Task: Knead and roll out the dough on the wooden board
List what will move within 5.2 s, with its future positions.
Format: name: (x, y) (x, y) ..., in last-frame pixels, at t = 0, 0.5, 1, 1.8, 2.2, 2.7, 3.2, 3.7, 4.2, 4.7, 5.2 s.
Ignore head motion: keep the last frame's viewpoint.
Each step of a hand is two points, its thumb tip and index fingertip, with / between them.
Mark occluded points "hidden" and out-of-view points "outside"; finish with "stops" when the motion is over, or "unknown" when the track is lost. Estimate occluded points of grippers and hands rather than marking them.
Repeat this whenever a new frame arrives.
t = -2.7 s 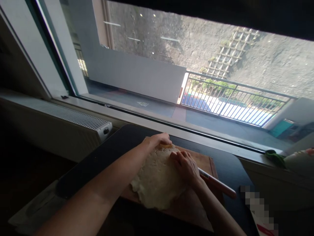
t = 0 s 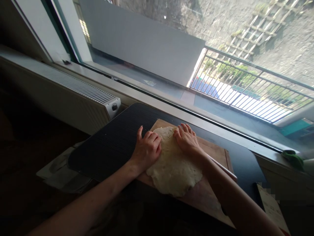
wooden rolling pin: (207, 156) (205, 150) (214, 155) (214, 155) (213, 156) (216, 166) (217, 169) (215, 160) (213, 154) (211, 153) (212, 157)
left hand: (160, 144)/(163, 142) (160, 144)/(164, 142) (160, 144)/(164, 142) (161, 145)/(165, 142) (161, 145)/(165, 143) (164, 138)/(163, 140) stops
right hand: (178, 128)/(180, 125) (193, 146)/(191, 142) (194, 130)/(194, 126) (192, 133)/(196, 129) (192, 134)/(195, 130) (193, 144)/(194, 138) (192, 145)/(191, 142) (192, 139)/(194, 131) (193, 136)/(195, 130) (194, 134)/(196, 127) (194, 137)/(196, 130)

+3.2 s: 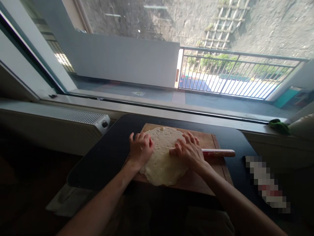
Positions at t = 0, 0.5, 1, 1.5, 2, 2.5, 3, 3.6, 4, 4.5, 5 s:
wooden rolling pin: (203, 153) (200, 146) (199, 141) (198, 140) (198, 143) (201, 149) (201, 145) (200, 144) (198, 143) (199, 149) (199, 145)
left hand: (151, 139)/(151, 141) (152, 140)/(151, 141) (152, 140)/(151, 141) (152, 140)/(150, 141) (152, 140)/(150, 141) (151, 140)/(151, 141) (150, 140)/(150, 141) (150, 140)/(151, 141) (150, 139)/(151, 140) (156, 156)/(161, 152) (156, 166)/(161, 159)
right hand: (176, 138)/(177, 136) (176, 133)/(178, 126) (178, 130)/(179, 124) (178, 128)/(180, 121) (179, 130)/(181, 124) (179, 133)/(180, 127) (179, 133)/(181, 127) (179, 132)/(181, 128) (178, 131)/(180, 128) (178, 138)/(178, 134) (177, 134)/(178, 131)

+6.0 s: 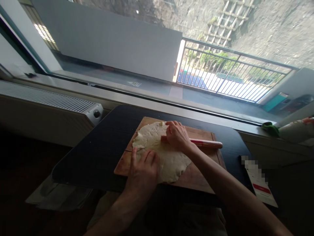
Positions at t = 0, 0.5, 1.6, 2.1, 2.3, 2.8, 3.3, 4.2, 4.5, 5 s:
wooden rolling pin: (192, 142) (188, 144) (188, 145) (189, 144) (191, 137) (191, 143) (191, 145) (193, 139) (203, 142) (202, 141)
right hand: (167, 127)/(165, 125) (154, 129)/(157, 122) (154, 127)/(157, 120) (154, 125)/(158, 117) (158, 119)/(162, 113) (157, 127)/(159, 119) (158, 128)/(160, 120) (180, 127)/(181, 132) (189, 130)/(191, 135) (177, 127)/(178, 122)

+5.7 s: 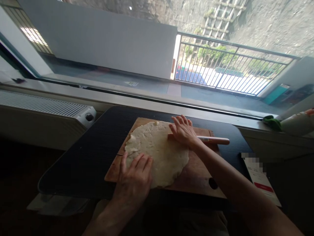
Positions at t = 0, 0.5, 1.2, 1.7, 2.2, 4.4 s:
flat round sheet of dough: (157, 153) (157, 154) (156, 154) (156, 154) (158, 154) (149, 145)
wooden rolling pin: (199, 140) (197, 136) (200, 148) (200, 148) (199, 140) (201, 142)
left hand: (150, 169)/(155, 160) (150, 169)/(156, 161) (150, 170)/(155, 160) (150, 171)/(155, 161) (152, 126)/(151, 125) (169, 160)/(166, 160)
right hand: (171, 126)/(172, 119) (172, 120)/(176, 115) (171, 135)/(173, 127) (171, 136)/(172, 128) (187, 133)/(184, 132) (196, 146)/(193, 139)

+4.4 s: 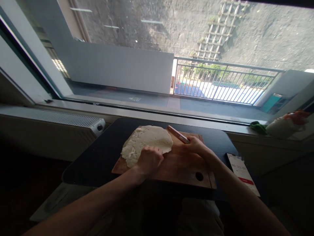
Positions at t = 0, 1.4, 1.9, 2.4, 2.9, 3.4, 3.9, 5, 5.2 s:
flat round sheet of dough: (146, 144) (152, 149) (152, 150) (152, 149) (152, 150) (152, 150) (152, 148) (150, 151) (149, 152)
wooden rolling pin: (189, 142) (185, 146) (185, 143) (185, 143) (184, 148) (183, 148) (182, 144) (182, 141) (181, 146)
left hand: (162, 156)/(159, 157) (162, 168)/(166, 165) (162, 169)/(167, 165) stops
right hand: (185, 145)/(183, 141) (166, 132)/(169, 127) (170, 127)/(173, 124) (168, 129)/(171, 126) (165, 135)/(167, 130) (165, 136)/(167, 129) (167, 136)/(168, 129) (155, 131)/(157, 124) (153, 134)/(154, 128)

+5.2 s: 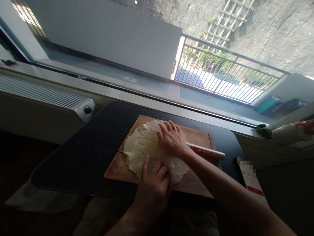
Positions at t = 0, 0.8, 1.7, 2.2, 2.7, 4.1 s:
flat round sheet of dough: (156, 152) (157, 151) (162, 153) (157, 153) hidden (158, 147)
wooden rolling pin: (192, 147) (194, 147) (195, 142) (197, 140) (205, 142) (198, 146)
left hand: (170, 178)/(175, 172) (170, 180)/(176, 173) (165, 142)/(166, 140) (163, 121)/(159, 123) unknown
right hand: (160, 129)/(160, 121) (159, 127)/(161, 118) (183, 129)/(185, 121) (193, 131)/(190, 130) (197, 142)/(195, 139) (189, 149)/(187, 141)

